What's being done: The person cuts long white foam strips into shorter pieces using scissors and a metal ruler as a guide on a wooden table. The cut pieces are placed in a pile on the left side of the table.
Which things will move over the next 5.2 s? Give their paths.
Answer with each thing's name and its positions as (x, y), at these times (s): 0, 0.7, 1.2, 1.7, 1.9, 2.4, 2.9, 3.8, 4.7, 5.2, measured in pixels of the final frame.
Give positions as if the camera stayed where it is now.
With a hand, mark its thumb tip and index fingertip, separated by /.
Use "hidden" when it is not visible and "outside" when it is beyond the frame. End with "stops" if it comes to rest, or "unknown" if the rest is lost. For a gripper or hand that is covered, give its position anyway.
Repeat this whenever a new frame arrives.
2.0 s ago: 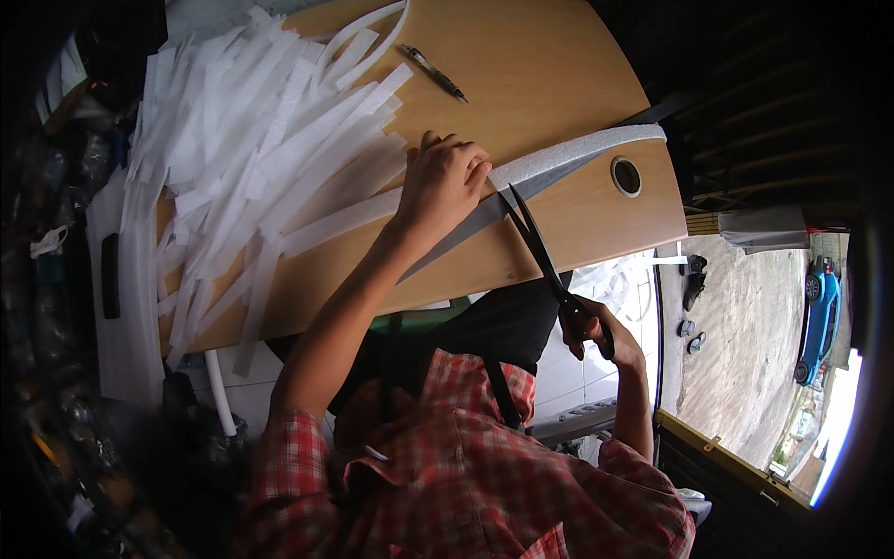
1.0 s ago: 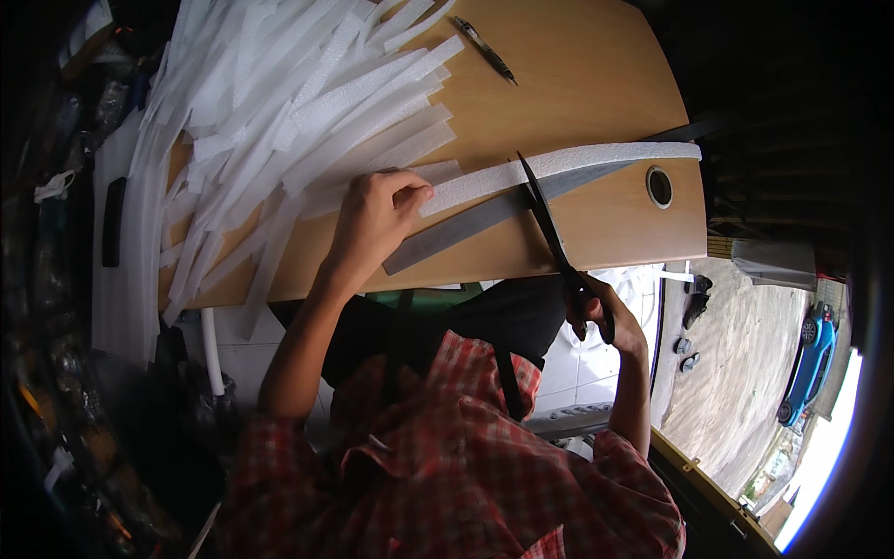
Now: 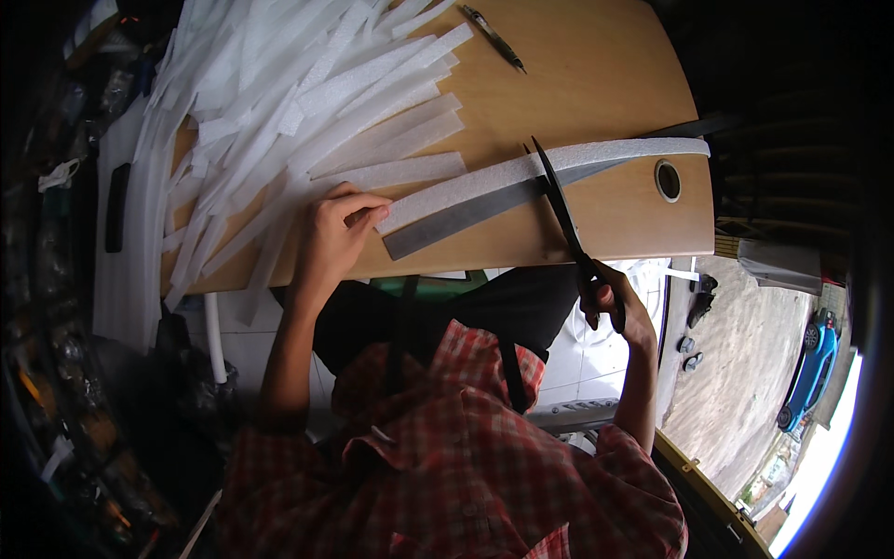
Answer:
black scissors: (571, 238) (572, 237) (568, 237) (582, 246) (586, 251) (578, 245) (574, 240) stops
long white foam strip: (545, 161) (552, 153) (626, 139) (631, 135) (637, 136) (616, 129) (611, 129) (555, 142) stops
left hand: (384, 208)/(385, 200) (383, 211)/(386, 198) (327, 181)/(329, 172) (539, 128)/(539, 113) (553, 143)/(549, 131) (503, 145)/(500, 133) (497, 156)/(500, 132) (403, 173)/(398, 171) (402, 195)/(409, 181) (393, 204)/(399, 187)
right hand: (610, 298)/(573, 268) (605, 288)/(571, 266) (586, 296)/(566, 260) (612, 307)/(587, 310) (616, 316)/(590, 318) (616, 305)/(593, 315) (608, 298)/(589, 309) (602, 290)/(570, 268) (604, 291)/(581, 298) (603, 289)/(586, 300)

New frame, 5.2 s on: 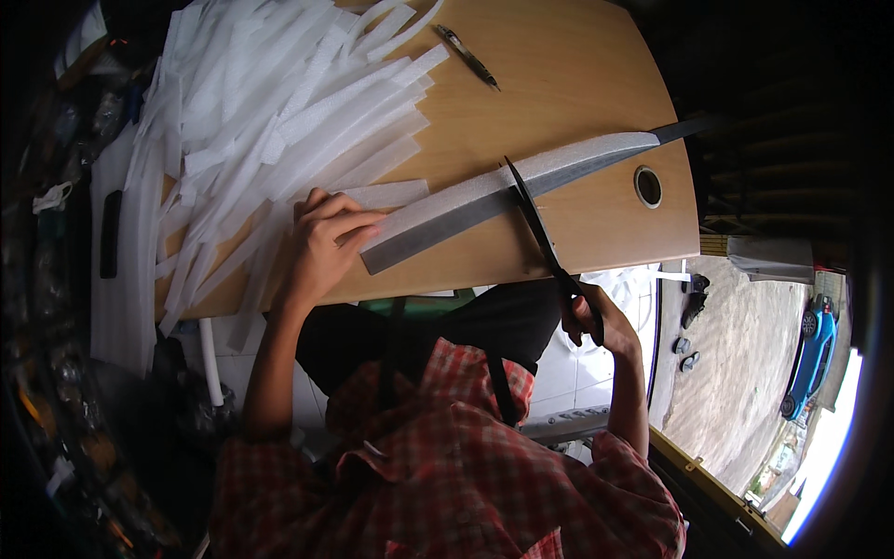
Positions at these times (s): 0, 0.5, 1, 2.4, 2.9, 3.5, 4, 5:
black scissors: (549, 254) (546, 255) (554, 273) (558, 316) (541, 311) (637, 324) (688, 273) hidden
long white foam strip: (520, 169) (591, 131) (591, 131) hidden hidden hidden hidden hidden
short white foam piece: hidden (433, 200) (363, 182) stops
long white foam strip: hidden hidden hidden hidden (570, 294) (637, 282) (708, 123) (747, 76)
left hand: (374, 231)/(379, 215) (368, 227)/(370, 213) (458, 147)/(459, 129) (604, 253)/(619, 230) (601, 253)/(612, 225) (610, 251)/(620, 231) (675, 241)/(673, 204) (401, 190)/(400, 196)
right hand: (583, 304)/(569, 315) (564, 303)/(551, 293) (594, 331)/(566, 337) (546, 312)/(544, 338) (526, 305)/(530, 323) (640, 338)/(615, 346) (699, 362)/(650, 326) unknown

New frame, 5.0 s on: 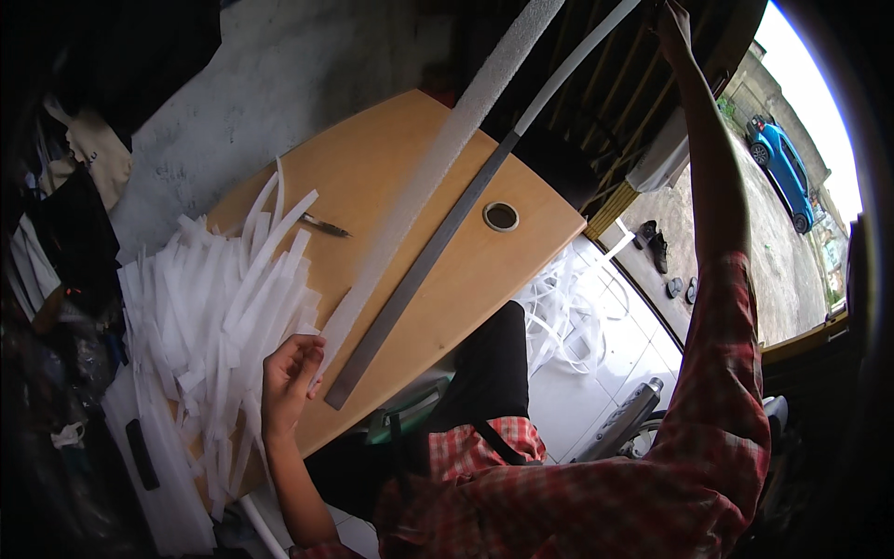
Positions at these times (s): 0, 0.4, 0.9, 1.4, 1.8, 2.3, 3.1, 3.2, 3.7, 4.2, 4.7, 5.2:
black scissors: (657, 8) (614, 18) outside (572, 101) (559, 151) (452, 278) (482, 313) (481, 312) (466, 313) (463, 314) (455, 326) (487, 323)
long white foam strip: (503, 63) (492, 44) (454, 17) (493, 114) (437, 151) (430, 201) (435, 212) (436, 212) (437, 210) (438, 211) (450, 186) (450, 186)
short white foam piece: hidden hidden hidden hidden hidden hidden hidden hidden hidden hidden (315, 343) (295, 294)
left hand: (319, 343)/(324, 347) (329, 325)/(334, 336) (347, 329)/(348, 334) (362, 321)/(367, 320) (371, 297)/(372, 293) (391, 292)/(387, 268) (338, 379)/(350, 355) (336, 381)/(349, 356) (337, 383)/(349, 358) (335, 381)/(345, 362) (303, 380)/(312, 357) (315, 319)/(314, 304)
right hand: outside/(653, 6) (611, 16)/(619, 47) outside (550, 89)/(566, 116) (572, 143)/(569, 178) (505, 278)/(497, 315) (535, 318)/(529, 345) (531, 320)/(524, 342) (496, 319)/(501, 333) (488, 329)/(501, 336) (496, 348)/(505, 354) (541, 340)/(533, 367)

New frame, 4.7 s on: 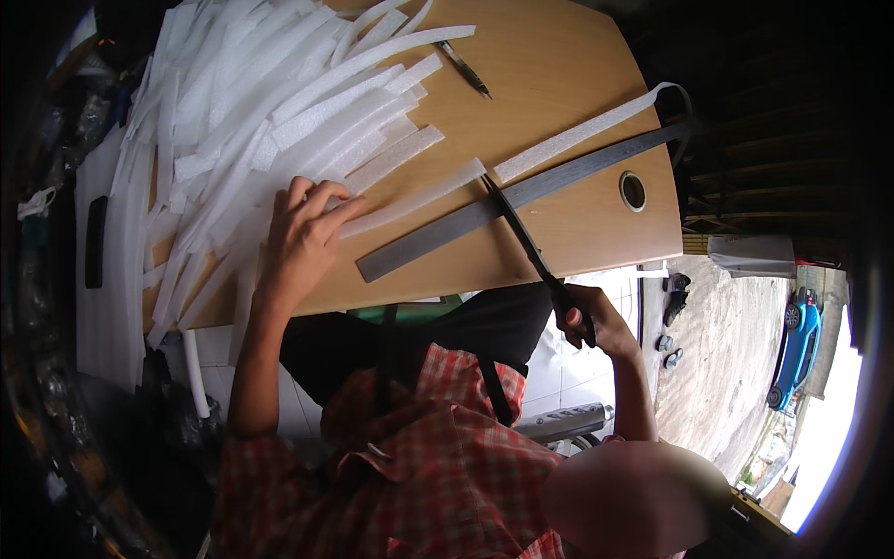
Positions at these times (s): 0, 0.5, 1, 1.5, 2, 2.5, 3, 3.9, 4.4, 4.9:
black scissors: (538, 261) (569, 281) (561, 287) (557, 276) (565, 270) (599, 239) (555, 262) (517, 268) (569, 287) (549, 283)
long white foam strip: (594, 127) (594, 127) (595, 124) (527, 167) (528, 166) (531, 165) (529, 165) (584, 143) (589, 142) (548, 159)
short white foam piece: (415, 200) (429, 122) (412, 149) stops
short white foam piece: hidden hidden hidden hidden hidden hidden hidden (396, 174) (373, 190) (373, 190)
left hand: (336, 222)/(363, 201) (390, 159)/(401, 141) (487, 172)/(481, 163) (382, 225)/(387, 215) (361, 237)/(376, 221) (356, 244)/(389, 221) (352, 247)/(390, 222) (330, 217)/(352, 179) (499, 165)/(506, 142) (412, 215)/(421, 185)
right hand: (573, 317)/(559, 318) (617, 341)/(573, 346) (606, 348)/(566, 349) (603, 330)/(570, 333) (616, 319)/(584, 329) (632, 269)/(618, 284) (590, 296)/(574, 314) (539, 323)/(529, 316) (615, 348)/(570, 352) (599, 339)/(565, 338)

